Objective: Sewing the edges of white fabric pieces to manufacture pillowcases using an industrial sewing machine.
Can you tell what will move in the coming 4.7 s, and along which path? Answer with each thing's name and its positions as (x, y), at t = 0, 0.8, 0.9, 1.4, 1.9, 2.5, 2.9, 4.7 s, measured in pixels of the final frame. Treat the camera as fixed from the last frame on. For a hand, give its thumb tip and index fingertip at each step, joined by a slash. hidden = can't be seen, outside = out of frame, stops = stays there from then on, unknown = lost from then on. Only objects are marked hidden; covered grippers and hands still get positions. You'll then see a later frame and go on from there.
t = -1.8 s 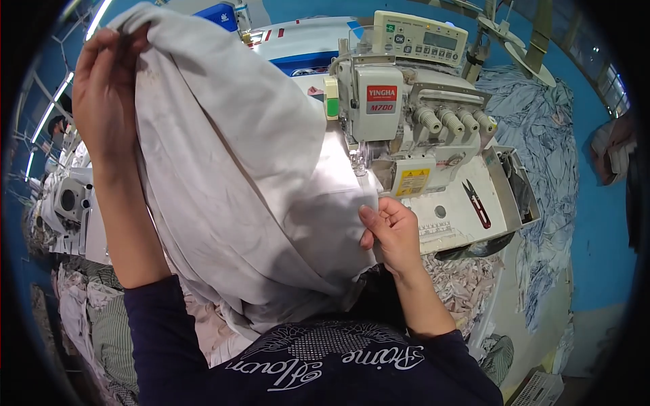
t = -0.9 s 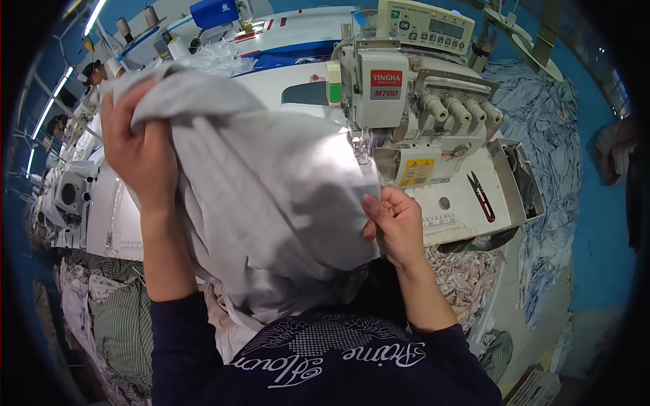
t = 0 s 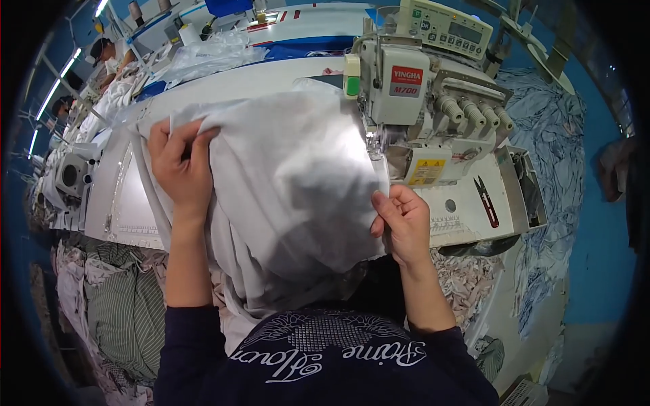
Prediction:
large white fabric piece: (274, 198) (270, 158) (271, 158) (277, 190) (267, 177) (284, 179) (285, 190) (291, 164)
left hand: (206, 130)/(203, 124) outside outside (236, 196)/(231, 186) (193, 41)/(182, 35) (245, 149)/(237, 124) (219, 138)/(213, 134) (246, 106)/(240, 86)

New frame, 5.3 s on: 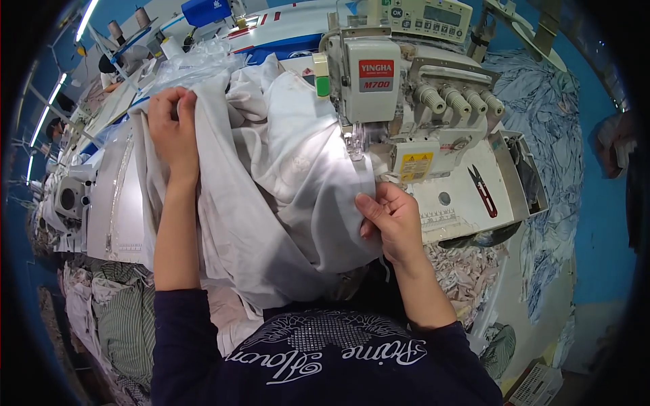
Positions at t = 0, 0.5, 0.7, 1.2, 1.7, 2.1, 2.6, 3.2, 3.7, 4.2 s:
large white fabric piece: (264, 188) (256, 174) (251, 156) (234, 149) (210, 172) (212, 174) (225, 166) (225, 166) (220, 167) (194, 178)
left hand: (192, 92)/(188, 97) (141, 24)/(142, 25) (143, 5)/(135, 7) (113, 18)/(104, 26) (340, 210)/(371, 186) (351, 202)/(367, 183) (328, 201)/(350, 182) (312, 204)/(342, 181) (306, 175)/(332, 156) (293, 153)/(304, 140)
right hand: (359, 197)/(365, 205) (360, 199)/(365, 203) (362, 199)/(371, 206) (362, 196)/(366, 201) (367, 191)/(364, 201) (379, 191)/(369, 199) (374, 193)/(373, 206) (358, 208)/(361, 182) (354, 191)/(358, 172) (303, 248)/(315, 238)

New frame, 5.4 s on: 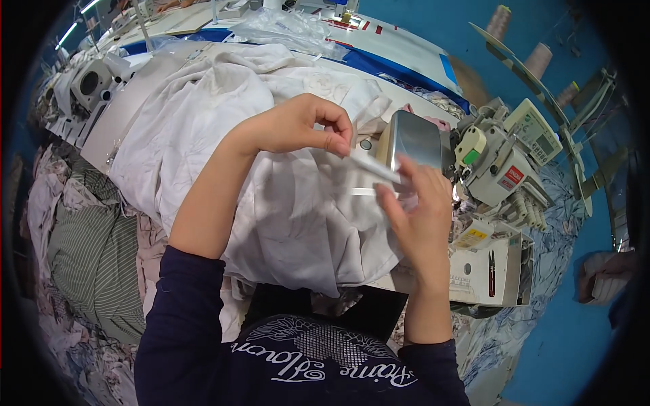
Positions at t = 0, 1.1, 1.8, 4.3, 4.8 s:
large white fabric piece: (264, 178) (260, 173) (250, 170) (228, 185) (416, 324)
left hand: (344, 157)/(342, 147) (335, 143)/(335, 137) (322, 119)/(314, 131) unknown
right hand: (393, 187)/(404, 166) (410, 184)/(415, 181) (415, 189)/(422, 187) (260, 283)/(265, 265) (431, 353)/(430, 314)

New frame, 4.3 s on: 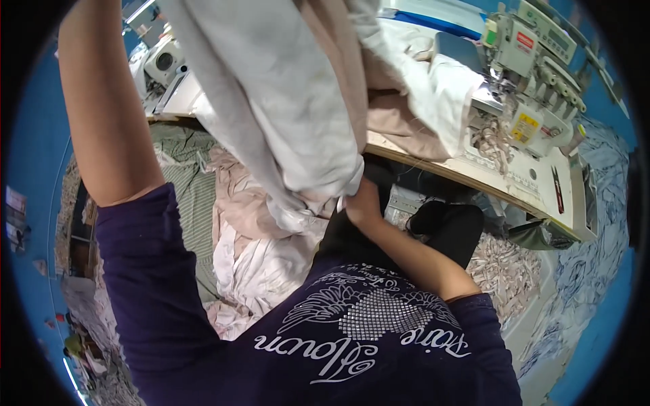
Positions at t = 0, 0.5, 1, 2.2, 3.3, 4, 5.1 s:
large white fabric piece: (305, 101) (479, 152) (378, 137) (373, 108) (395, 73) (395, 96) (421, 80)
right hand: (334, 192)/(339, 176) (507, 229)/(498, 188) (438, 270)/(447, 262) (413, 199)/(418, 191) (478, 134)/(473, 135) (484, 125)/(479, 128) (481, 127)/(480, 130)

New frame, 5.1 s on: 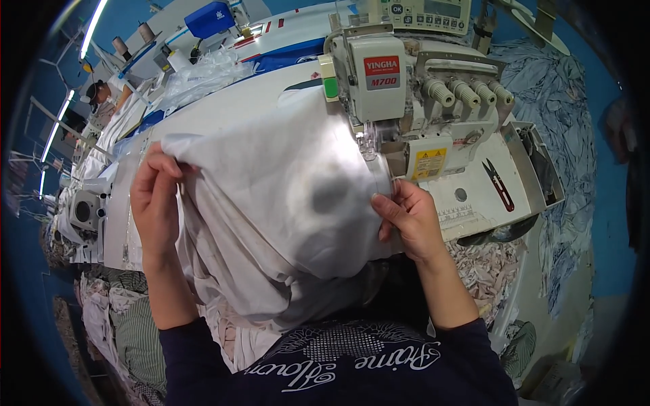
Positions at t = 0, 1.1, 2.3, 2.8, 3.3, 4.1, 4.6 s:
large white fabric piece: (274, 203) (279, 204) (272, 177) (268, 154) (283, 205) stops
left hand: (171, 167)/(175, 178) (189, 128)/(188, 115) (160, 33)/(154, 23) outside (227, 201)/(228, 187) (264, 227)/(257, 206) (181, 133)/(179, 137)

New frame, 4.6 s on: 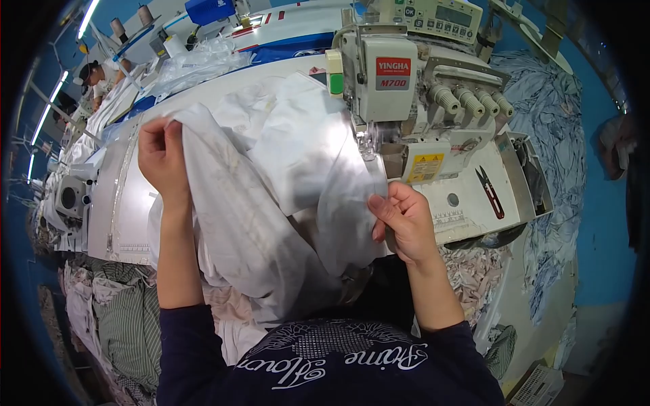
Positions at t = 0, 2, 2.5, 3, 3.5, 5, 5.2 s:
large white fabric piece: (274, 198) (267, 177) (265, 189) (270, 184) (277, 173) (238, 165) (238, 165)
left hand: (175, 119)/(172, 123) (153, 45)/(155, 43) (215, 164)/(216, 155) (207, 97)/(205, 96) (193, 47)/(191, 44) (342, 203)/(356, 193) (340, 203)/(357, 193)
right hand: (373, 198)/(376, 206) (367, 198)/(370, 203) (370, 200)/(374, 204) (369, 202)/(374, 203) (371, 201)/(372, 202) (377, 202)/(374, 180) (377, 202)/(374, 179)

